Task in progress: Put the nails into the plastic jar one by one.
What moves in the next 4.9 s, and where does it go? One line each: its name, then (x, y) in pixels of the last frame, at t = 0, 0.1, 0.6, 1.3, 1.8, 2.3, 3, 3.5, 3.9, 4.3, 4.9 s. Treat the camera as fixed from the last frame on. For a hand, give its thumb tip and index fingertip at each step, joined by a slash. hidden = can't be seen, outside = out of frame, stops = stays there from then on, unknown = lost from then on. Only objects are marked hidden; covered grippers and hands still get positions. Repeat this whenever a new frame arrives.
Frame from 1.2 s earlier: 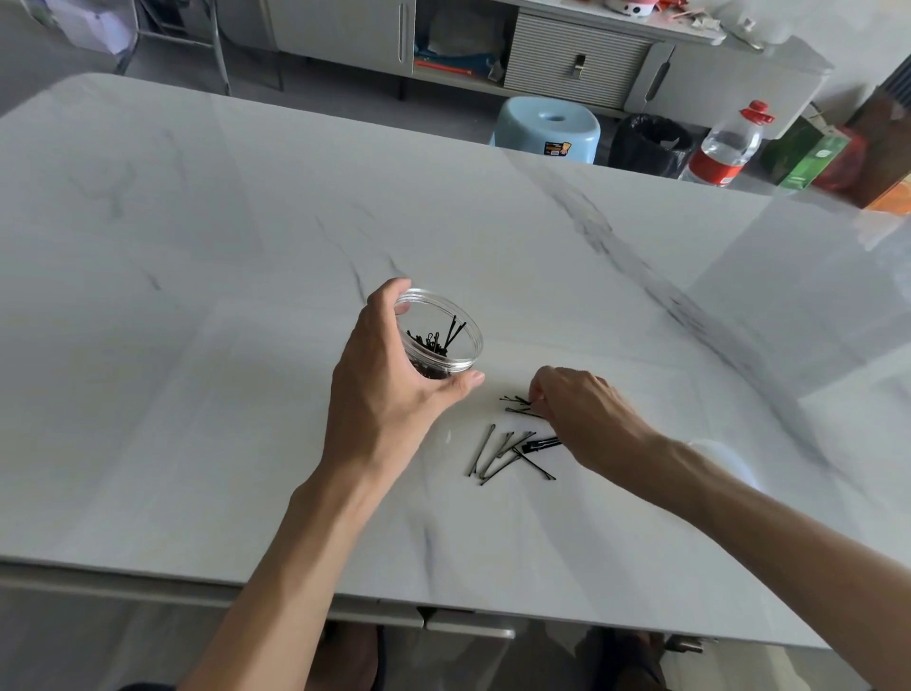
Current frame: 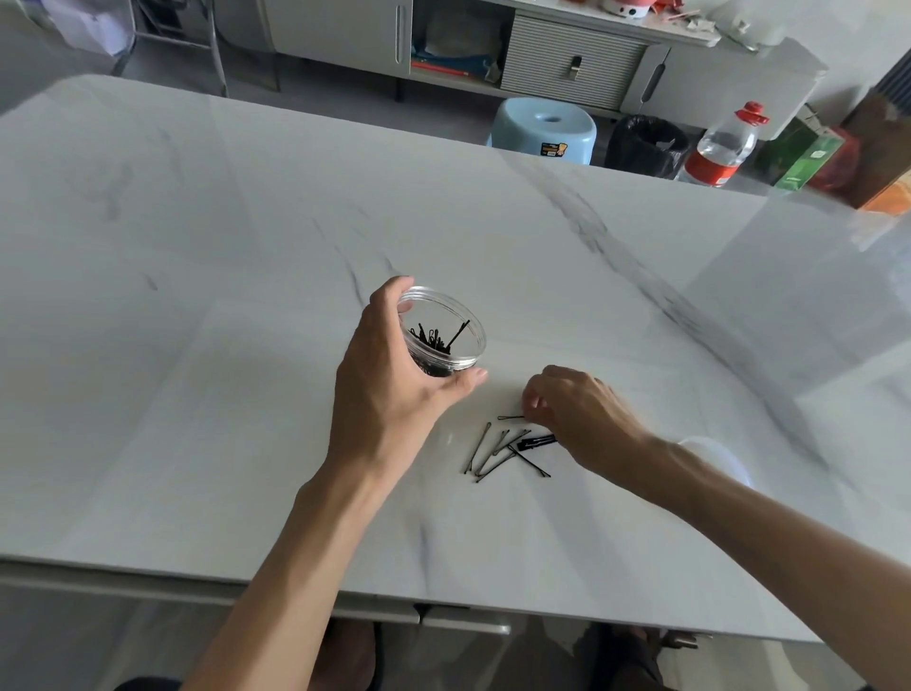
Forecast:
clear plastic jar: (440, 335) (440, 334) (440, 333) (439, 332) (446, 336) (449, 334) (449, 334) (449, 334) (456, 338) (470, 347) (520, 376)
bunch of thin black hairpins: (514, 417) (499, 416) (479, 457) (489, 320) hidden hidden hidden hidden hidden hidden hidden
bunch of thin black hairpins: (508, 454) (508, 454) (508, 454) (508, 454) (508, 454) (501, 464) (485, 489) (512, 315) hidden hidden hidden
thick black hair clip: (537, 442) (537, 442) (537, 442) (537, 442) (537, 442) (537, 442) (537, 442) (537, 442) (537, 442) (554, 411) hidden
left hand: (487, 374)/(418, 284) (488, 372)/(418, 283) (486, 372)/(419, 286) (487, 371)/(419, 282) (493, 372)/(424, 281) (498, 376)/(428, 284) (495, 376)/(426, 285) (495, 378)/(430, 284) (503, 385)/(439, 287) (517, 400)/(457, 295) (559, 437)/(515, 330)
right hand: (526, 404)/(527, 410) (511, 412)/(511, 414) (508, 419)/(487, 433) (528, 292)/(526, 299) (491, 312)/(481, 302) (511, 459)/(515, 449) (489, 465)/(497, 472) (524, 324)/(525, 323) (538, 366)/(537, 353) (559, 406)/(562, 399) (624, 448)/(639, 388)

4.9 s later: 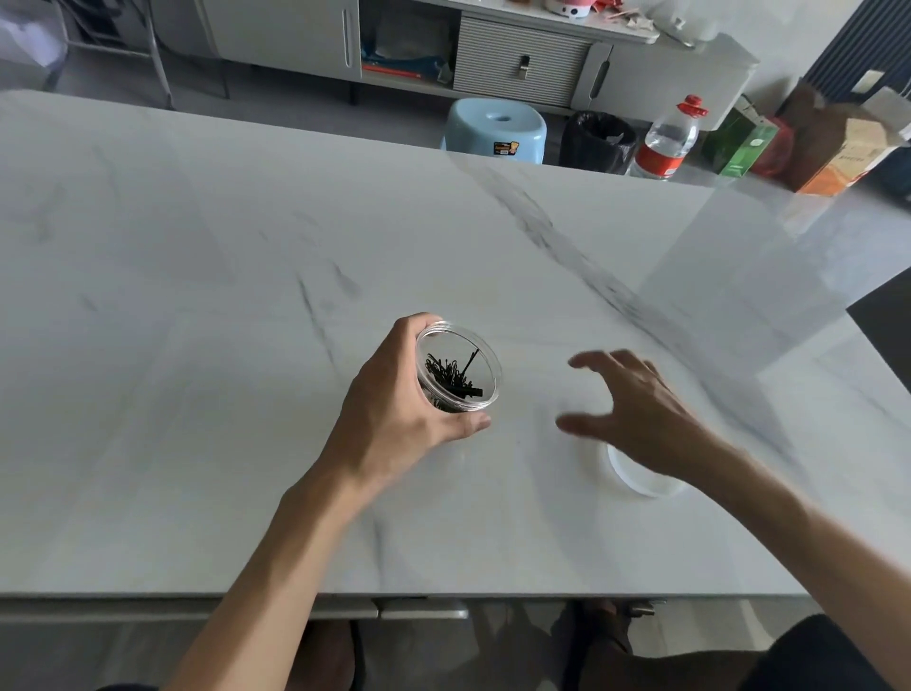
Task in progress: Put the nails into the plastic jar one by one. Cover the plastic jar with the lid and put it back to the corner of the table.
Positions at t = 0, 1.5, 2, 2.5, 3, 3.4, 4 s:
clear plastic jar: (457, 370) (551, 419) (551, 420) (548, 427) (549, 426) (557, 435) (553, 424)
translucent round lid: (646, 470) (608, 407) (609, 410) (602, 415) (601, 414) (600, 428) (611, 415)
left hand: (496, 426)/(450, 328) (604, 470)/(548, 378) (604, 469)/(555, 372) (594, 482)/(562, 373) (593, 478)/(563, 371) (596, 486)/(565, 382) (601, 476)/(562, 374)
right hand: (565, 432)/(579, 375) (580, 458)/(555, 358) (587, 459)/(560, 359) (572, 422)/(574, 380) (573, 440)/(562, 374) (586, 392)/(585, 397) (591, 410)/(574, 363)

